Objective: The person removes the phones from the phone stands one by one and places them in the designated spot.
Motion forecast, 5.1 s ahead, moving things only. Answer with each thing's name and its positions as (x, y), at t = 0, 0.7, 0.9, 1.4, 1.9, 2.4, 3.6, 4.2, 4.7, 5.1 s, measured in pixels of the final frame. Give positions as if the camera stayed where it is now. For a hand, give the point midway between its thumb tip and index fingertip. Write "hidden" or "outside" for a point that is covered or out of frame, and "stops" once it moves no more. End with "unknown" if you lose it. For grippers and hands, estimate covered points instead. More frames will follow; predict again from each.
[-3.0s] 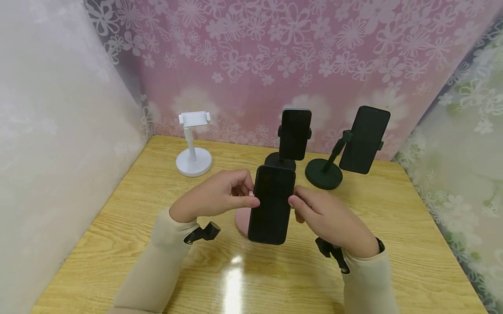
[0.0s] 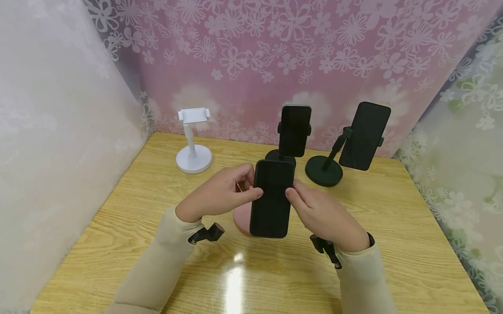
black smartphone: (272, 199) (276, 200) (280, 203) (284, 213) (276, 207) (275, 219) (276, 220) (282, 227) (283, 230) (284, 231)
pink phone stand: (244, 217) (246, 218) (249, 220) (254, 226) (252, 226) (249, 225) (248, 226) (254, 233) (255, 236) (254, 232)
left hand: (261, 191) (264, 197) (269, 201) (280, 210) (272, 205) (268, 200) (269, 198) (279, 205) (280, 208) (278, 202)
right hand: (289, 187) (299, 177) (299, 167) (289, 181) (278, 182) (264, 174) (271, 182) (275, 187) stops

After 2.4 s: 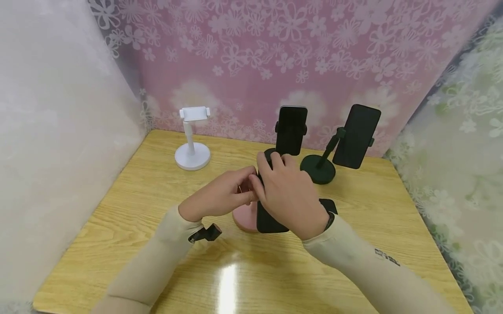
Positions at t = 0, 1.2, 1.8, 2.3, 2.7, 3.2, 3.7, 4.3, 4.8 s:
black smartphone: (271, 209) (273, 211) (278, 217) (279, 220) stops
pink phone stand: (247, 215) (246, 216) (251, 223) (253, 226) (252, 222) (252, 222) stops
left hand: (265, 192) (266, 191) (276, 198) (276, 199) (274, 195) (271, 197) (267, 199) stops
right hand: (262, 167) (268, 175) (273, 180) (275, 181) (275, 180) (276, 181) (277, 182) (277, 184) (276, 187)

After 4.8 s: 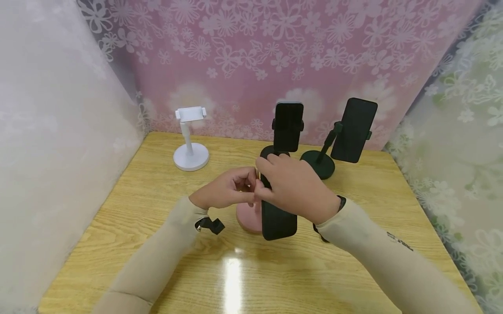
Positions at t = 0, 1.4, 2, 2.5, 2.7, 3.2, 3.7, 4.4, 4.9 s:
black smartphone: (277, 214) (282, 216) (271, 216) (267, 213) (273, 211) (300, 217) (316, 226) (352, 222) (367, 229)
left hand: (262, 194) (269, 199) (271, 195) (273, 194) stops
right hand: (271, 180) (275, 178) (275, 181) (276, 184) (284, 185) (314, 196) (336, 207) (361, 202) (368, 207)

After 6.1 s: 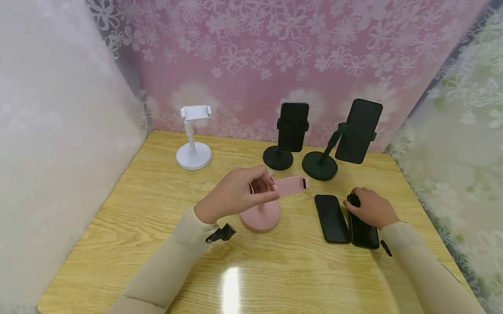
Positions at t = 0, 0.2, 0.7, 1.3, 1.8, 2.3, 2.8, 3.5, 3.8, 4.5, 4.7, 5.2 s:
black smartphone: (362, 224) (362, 225) (359, 225) hidden hidden (366, 208) stops
left hand: (281, 193) (280, 193) (280, 193) (282, 191) (278, 188) (279, 184) (279, 187) (280, 187) (281, 185) (280, 186) (278, 192) (265, 179)
right hand: (351, 200) (349, 202) (345, 200) (318, 187) (298, 168) (297, 174) (301, 169) (305, 165) (309, 162) (316, 165) (312, 166) (311, 167)

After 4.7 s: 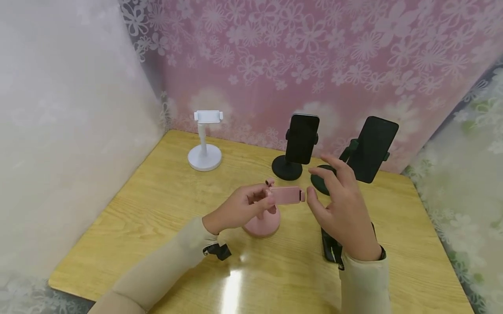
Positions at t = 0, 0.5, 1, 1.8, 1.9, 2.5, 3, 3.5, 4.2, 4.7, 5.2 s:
pink phone stand: (263, 216) (254, 217) (239, 186) (245, 148) (245, 148) (243, 143) stops
left hand: (279, 203) (267, 188) (248, 152) (246, 137) (246, 143) (247, 156) (252, 161) (253, 165) (254, 166) (255, 171) (257, 173)
right hand: (315, 180) (314, 181) (314, 181) (311, 180) (310, 179) (310, 174) (310, 172) (310, 173) (314, 167) (322, 142) (318, 134)

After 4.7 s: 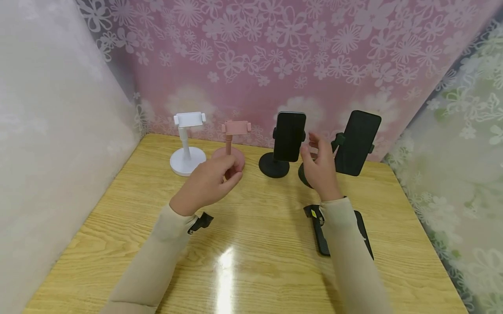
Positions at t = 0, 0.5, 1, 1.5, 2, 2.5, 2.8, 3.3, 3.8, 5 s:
black phone stand: (273, 165) (274, 165) (275, 165) (279, 168) (281, 178) (269, 200) (267, 213) (259, 221) (253, 226) (241, 227)
black smartphone with light blue edge: (289, 136) (289, 136) (289, 137) (286, 140) (282, 148) (270, 167) (267, 176) (260, 184) (257, 192) (253, 203)
left hand: (244, 175) (246, 177) (247, 177) (247, 178) (247, 175) (248, 170) (249, 169) (253, 175) (249, 185) (240, 200)
right hand: (310, 139) (304, 131) (302, 135) (298, 142) (293, 153) (284, 174) (280, 182) (275, 188) (270, 195) (276, 203)

